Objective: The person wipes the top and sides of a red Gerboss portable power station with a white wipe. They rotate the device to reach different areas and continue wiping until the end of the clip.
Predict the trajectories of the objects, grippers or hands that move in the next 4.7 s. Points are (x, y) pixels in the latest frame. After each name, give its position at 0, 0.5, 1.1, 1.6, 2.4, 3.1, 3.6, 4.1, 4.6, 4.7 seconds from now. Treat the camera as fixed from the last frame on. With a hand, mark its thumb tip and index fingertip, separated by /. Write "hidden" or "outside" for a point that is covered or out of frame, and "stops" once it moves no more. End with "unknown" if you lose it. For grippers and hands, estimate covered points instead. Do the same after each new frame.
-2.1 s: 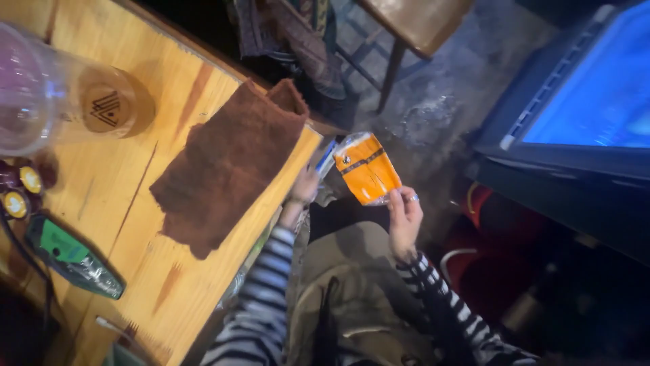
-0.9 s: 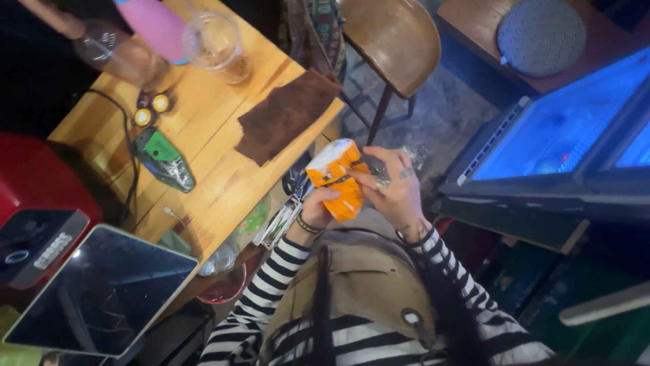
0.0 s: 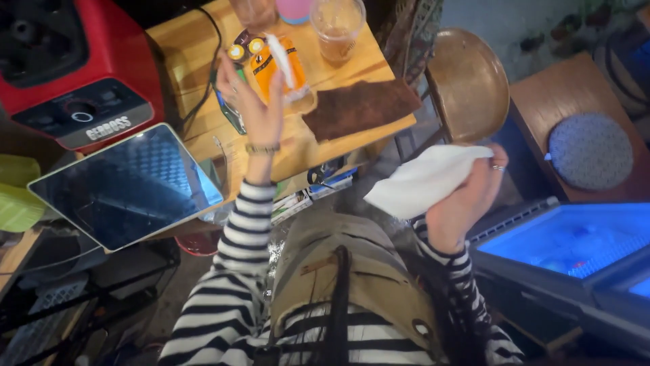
white tissue: (427, 180) (314, 198) (145, 249) outside (30, 42) (27, 33) (24, 35) (42, 34) outside outside
left hand: (278, 73)/(221, 55) (311, 185)/(308, 176) (145, 239)/(135, 226) outside/(1, 238) outside outside (5, 117)/outside (20, 124)/outside (30, 127)/(5, 96) (30, 126)/(4, 95)
right hand: (479, 158)/(477, 155) (329, 180)/(330, 172) (150, 243)/(158, 224) (155, 310)/(181, 267) (53, 57)/(30, 56) (41, 49)/(39, 49) (43, 55)/(27, 52) (57, 47)/(49, 45) outside outside

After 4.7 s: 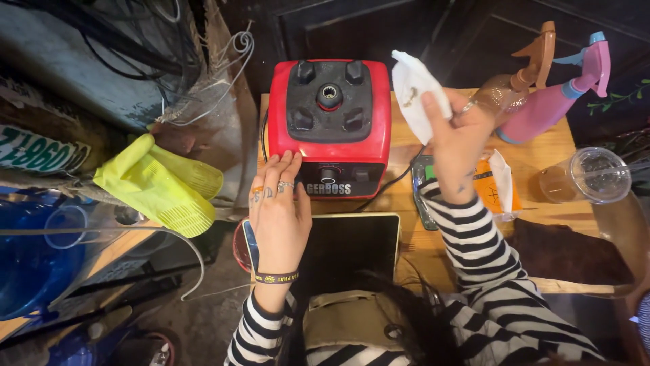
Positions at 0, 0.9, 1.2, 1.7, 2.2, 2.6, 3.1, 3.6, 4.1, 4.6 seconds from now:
white tissue: (415, 94) (381, 110) (387, 105) (397, 100) (348, 111) (341, 116) (330, 108) (336, 136) (373, 93) (348, 126)
right hand: (428, 92)/(432, 86) (397, 115)/(389, 117) (404, 101)/(406, 93) (395, 99)/(398, 89) (352, 100)/(339, 106) (353, 103)/(336, 113) (345, 91)/(334, 102) (332, 121)/(334, 138) (385, 86)/(383, 81) (354, 124)/(358, 120)

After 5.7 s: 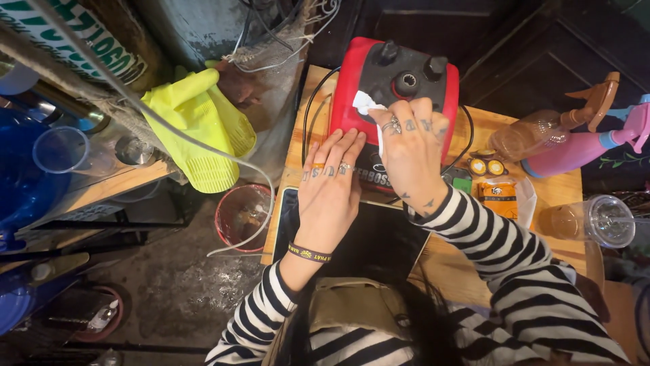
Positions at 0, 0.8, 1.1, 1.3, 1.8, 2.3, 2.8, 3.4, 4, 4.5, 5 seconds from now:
white tissue: (368, 107) (374, 109) (441, 104) (448, 92) (382, 85) (382, 94) (390, 91) (367, 106) (433, 70) (344, 88) (337, 85)
right hand: (378, 120)/(374, 114) (378, 123)/(378, 123) (436, 116)/(437, 99) (437, 114)/(452, 85) (370, 104)/(383, 85) (378, 108)/(385, 102) (383, 112)/(396, 107) (368, 122)/(365, 122) (426, 87)/(431, 83) (358, 89)/(351, 90) (361, 86)/(349, 94)

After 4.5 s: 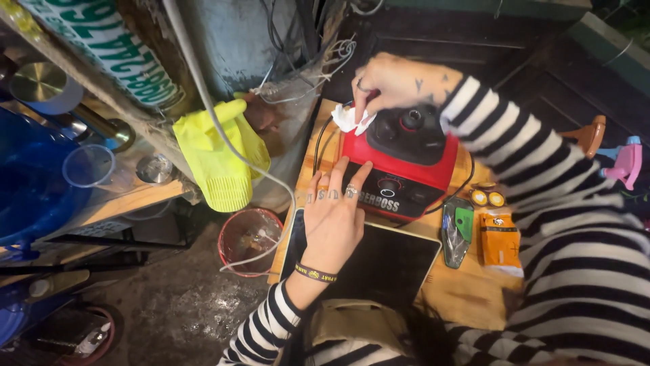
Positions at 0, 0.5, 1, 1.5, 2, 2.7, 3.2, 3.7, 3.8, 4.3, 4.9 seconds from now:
white tissue: (350, 119) (344, 116) (375, 71) (422, 82) (452, 122) (455, 100) (451, 151) (479, 112) (471, 93) (429, 100) (474, 96)
right hand: (363, 120)/(356, 120) (365, 117)/(354, 124) (387, 76)/(380, 74) (432, 90)/(424, 87) (456, 134)/(445, 132) (453, 113)/(454, 102) (436, 168)/(442, 161) (470, 126)/(478, 125) (466, 109)/(471, 102) (435, 113)/(440, 119) (465, 113)/(483, 98)

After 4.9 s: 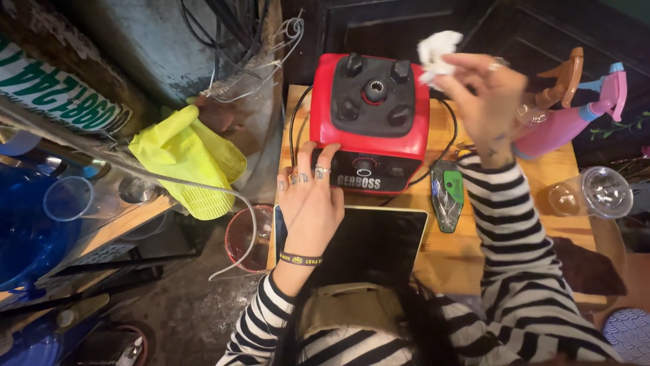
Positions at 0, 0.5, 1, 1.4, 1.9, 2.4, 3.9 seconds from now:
white tissue: (437, 56) (400, 73) (422, 37) (386, 68) (388, 36) (387, 65) (459, 68)
right hand: (431, 76)/(446, 57) (403, 84)/(412, 68) (419, 45)/(428, 43) (393, 82)/(393, 74) (388, 40)/(393, 36) (400, 59)/(390, 59) (475, 72)/(468, 63)

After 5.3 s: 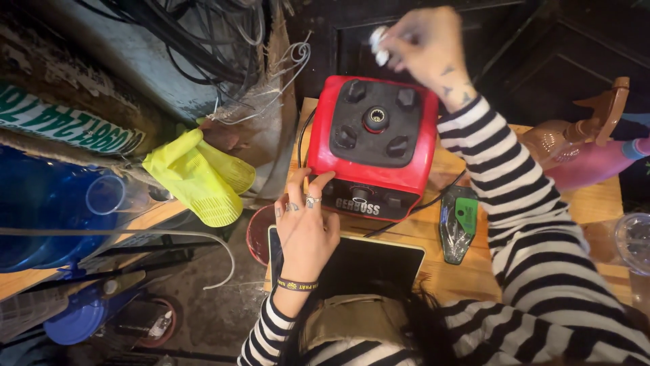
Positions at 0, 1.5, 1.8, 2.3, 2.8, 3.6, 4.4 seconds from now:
white tissue: (380, 46) (359, 100) (351, 125) (357, 77) (350, 92) (346, 108) (349, 107)
right hand: (378, 37)/(383, 43) (362, 103)/(367, 88) (353, 129)/(353, 132) (362, 80)/(361, 74) (353, 85)/(343, 84) (351, 111)/(350, 108) (366, 103)/(373, 110)

